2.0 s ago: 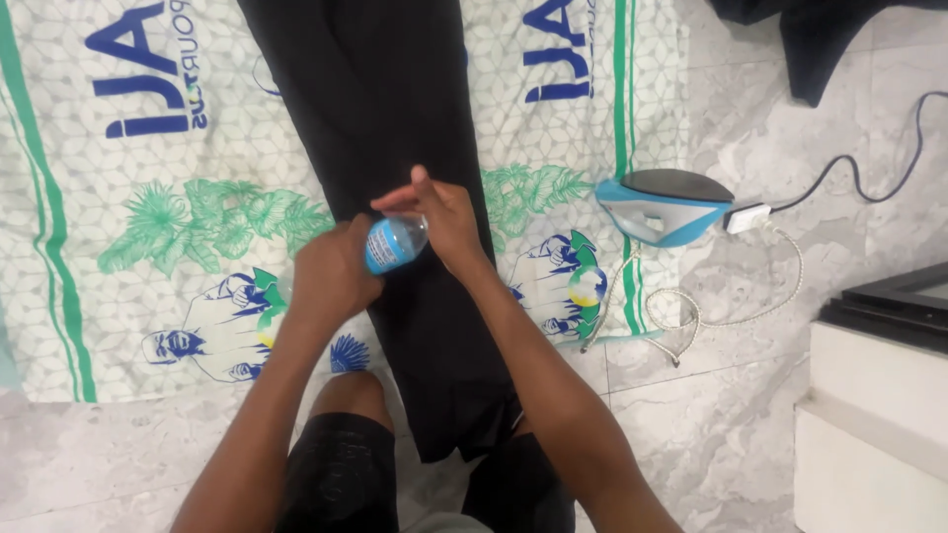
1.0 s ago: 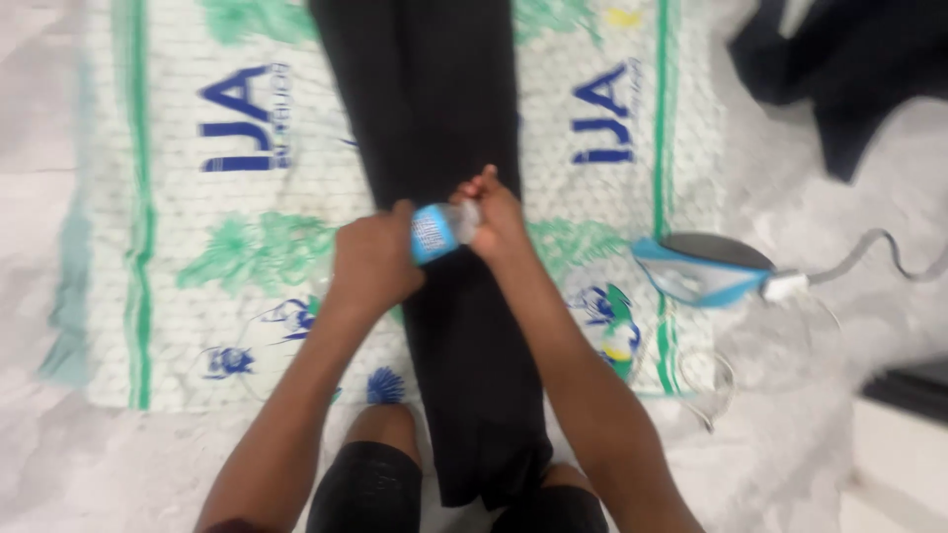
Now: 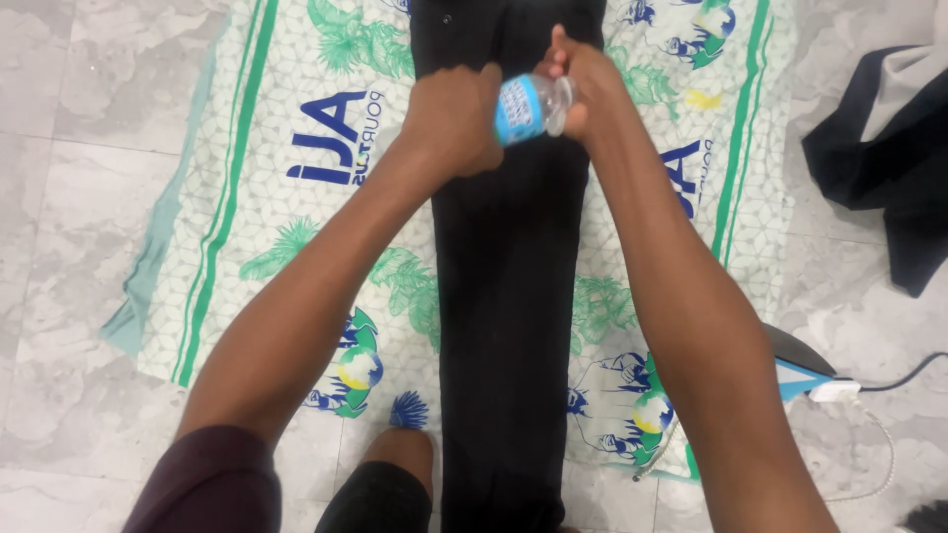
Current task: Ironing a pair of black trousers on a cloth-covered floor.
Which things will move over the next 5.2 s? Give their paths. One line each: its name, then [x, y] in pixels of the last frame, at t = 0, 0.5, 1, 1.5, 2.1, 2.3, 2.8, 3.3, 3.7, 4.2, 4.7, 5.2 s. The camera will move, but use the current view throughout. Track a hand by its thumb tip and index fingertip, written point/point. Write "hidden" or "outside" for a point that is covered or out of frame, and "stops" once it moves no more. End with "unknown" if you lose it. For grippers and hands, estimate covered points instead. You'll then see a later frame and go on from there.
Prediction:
clear water bottle with blue label: [504, 114] [522, 61] [515, 63] [501, 61] [499, 93] [505, 73] [457, 119] [450, 246] [440, 217] [425, 106] [181, 351] [109, 452]
left hand: [482, 144]/[482, 95] [505, 110]/[492, 47] [492, 119]/[482, 52] [480, 103]/[480, 44] [469, 132]/[472, 81] [481, 117]/[475, 57] [479, 162]/[446, 96] [448, 274]/[438, 230] [433, 247]/[422, 209] [419, 154]/[404, 98] [239, 345]/[210, 337] [162, 429]/[99, 438]
right hand: [560, 28]/[557, 47] outside outside/[576, 11] outside/[561, 22] [533, 34]/[532, 62] outside/[547, 20] outside/[555, 8] [480, 178]/[491, 217] [463, 141]/[477, 170] [462, 1]/[487, 46] [458, 261]/[462, 287] [482, 285]/[507, 287]

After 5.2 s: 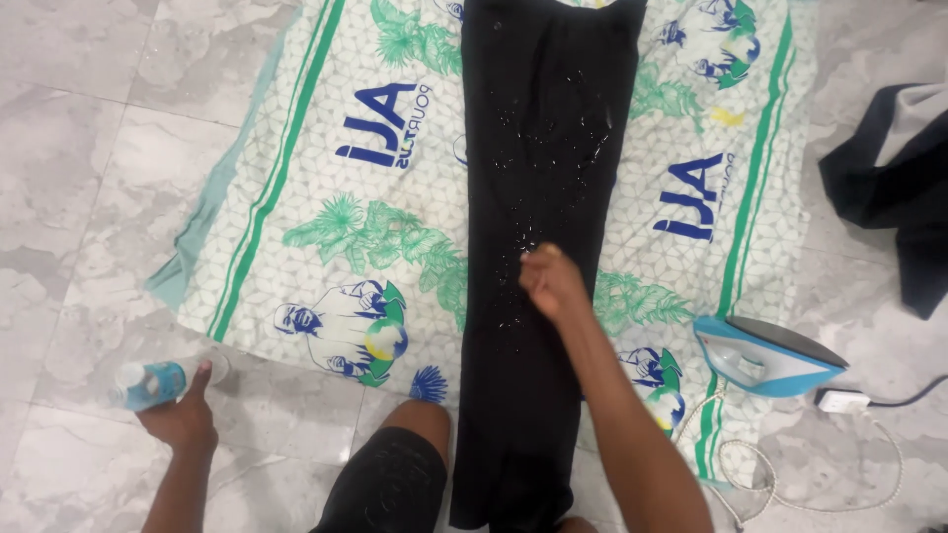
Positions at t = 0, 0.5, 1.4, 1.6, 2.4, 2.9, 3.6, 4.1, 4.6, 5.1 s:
left hand: [208, 370]/[148, 372] [529, 409]/[548, 370] [535, 401]/[563, 363] [540, 400]/[572, 373] [518, 416]/[545, 401] [512, 430]/[549, 403] [513, 426]/[547, 401] [504, 411]/[540, 391] [508, 420]/[540, 392] [504, 413]/[532, 390]
right hand: [526, 257]/[550, 261] [570, 220]/[561, 246] [566, 84]/[597, 55] [526, 204]/[555, 174] [472, 260]/[493, 224] [451, 96]/[478, 51] [459, 95]/[484, 57] [504, 214]/[529, 182] unknown

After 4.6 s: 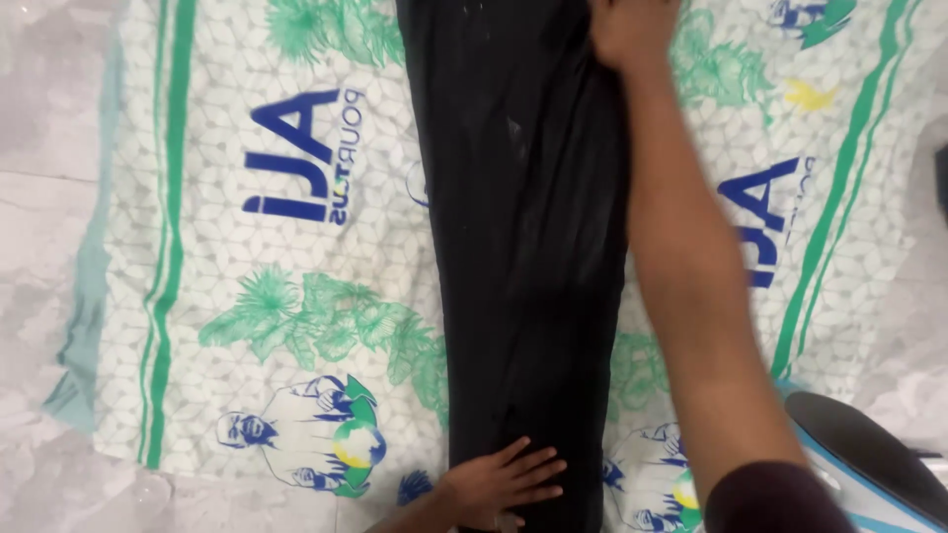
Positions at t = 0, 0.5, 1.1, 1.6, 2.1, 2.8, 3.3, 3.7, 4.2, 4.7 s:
blue and white iron: [867, 459] [867, 459] [867, 459] [872, 426] [670, 354] [598, 155] [579, 169] stops
left hand: [525, 528]/[561, 491] [518, 516]/[552, 491] [531, 531]/[571, 497] outside/[572, 509] outside/[568, 501] outside/[570, 508] outside/[563, 515] outside/[565, 508] outside outside

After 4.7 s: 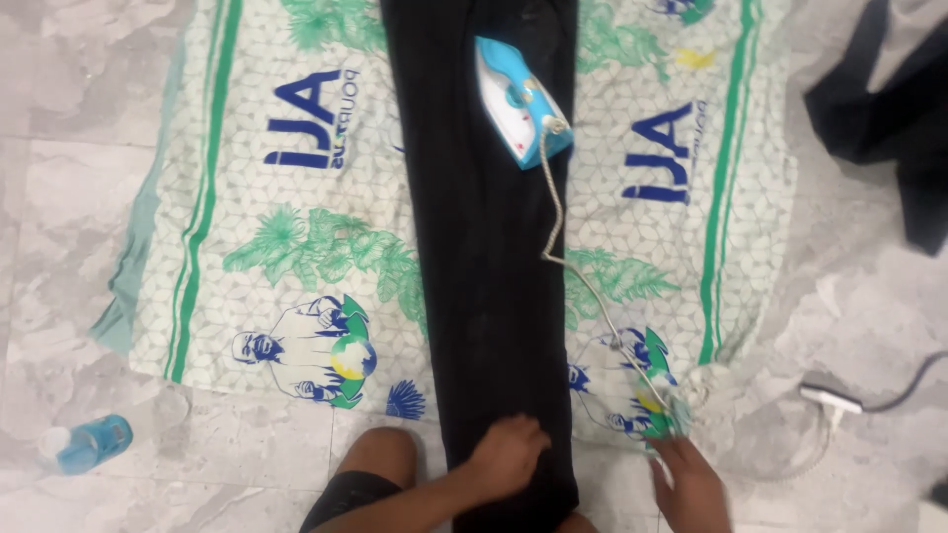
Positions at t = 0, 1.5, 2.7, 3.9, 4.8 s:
blue and white iron: [521, 102] [521, 102] [501, 91] [510, 213] [518, 161]
left hand: [536, 466]/[549, 455] [423, 298]/[413, 257] [426, 301]/[420, 257] [425, 308]/[419, 265] [425, 310]/[416, 271]
right hand: [650, 464]/[651, 439] [497, 297]/[495, 282] [500, 66]/[524, 62] [505, 173]/[509, 204] [525, 138]/[530, 161]

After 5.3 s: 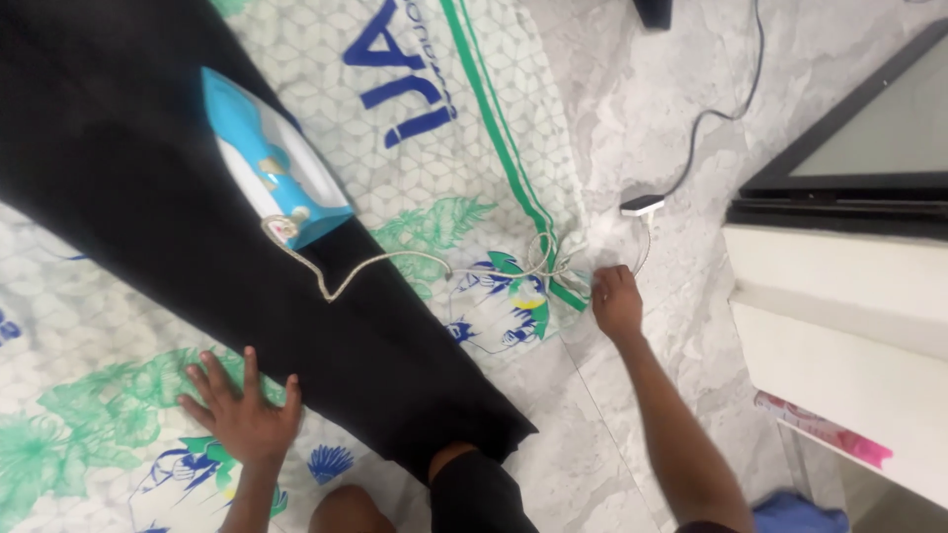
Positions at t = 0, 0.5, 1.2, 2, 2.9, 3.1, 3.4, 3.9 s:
blue and white iron: [273, 163] [273, 163] [278, 159] [278, 141] [201, 26] [238, 44] [214, 12] outside
white braided iron cord: [548, 271] [625, 166] [495, 158] stops
left hand: [293, 376]/[251, 347] [291, 373]/[247, 343] [292, 378]/[247, 348] [299, 383]/[255, 354] [302, 380]/[251, 350] [352, 308]/[308, 270] [401, 320]/[375, 273] [420, 349]/[407, 296]
right hand: [599, 285]/[599, 275] [734, 217]/[744, 218] [260, 162]/[288, 145] [218, 133]/[250, 121] outside/[151, 1] outside outside outside

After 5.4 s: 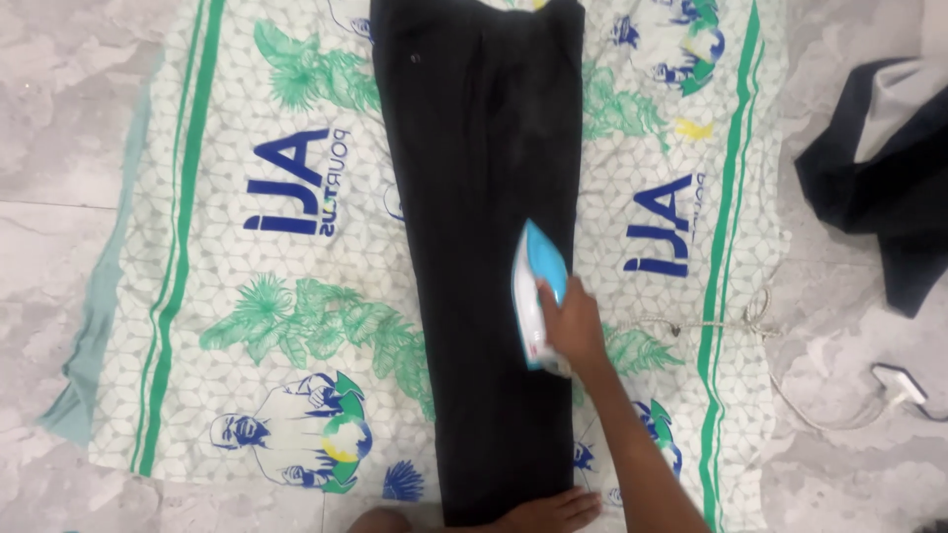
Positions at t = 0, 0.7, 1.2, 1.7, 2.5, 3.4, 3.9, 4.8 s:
blue and white iron: [542, 298] [530, 340] [466, 256] [445, 208] [459, 246] [535, 192] [552, 152] [558, 153]
left hand: outside/[600, 508] [488, 387]/[479, 355] [467, 361]/[440, 316] [468, 365]/[439, 319] [471, 363]/[440, 313] [475, 363]/[443, 313] [474, 363]/[443, 314] [516, 210]/[497, 165]
right hand: [539, 276]/[558, 281] [526, 332]/[550, 314] [450, 245]/[471, 232] [426, 182]/[452, 189] [439, 233]/[466, 212] [533, 176]/[555, 183] [548, 134]/[566, 153] [555, 132]/[572, 152]

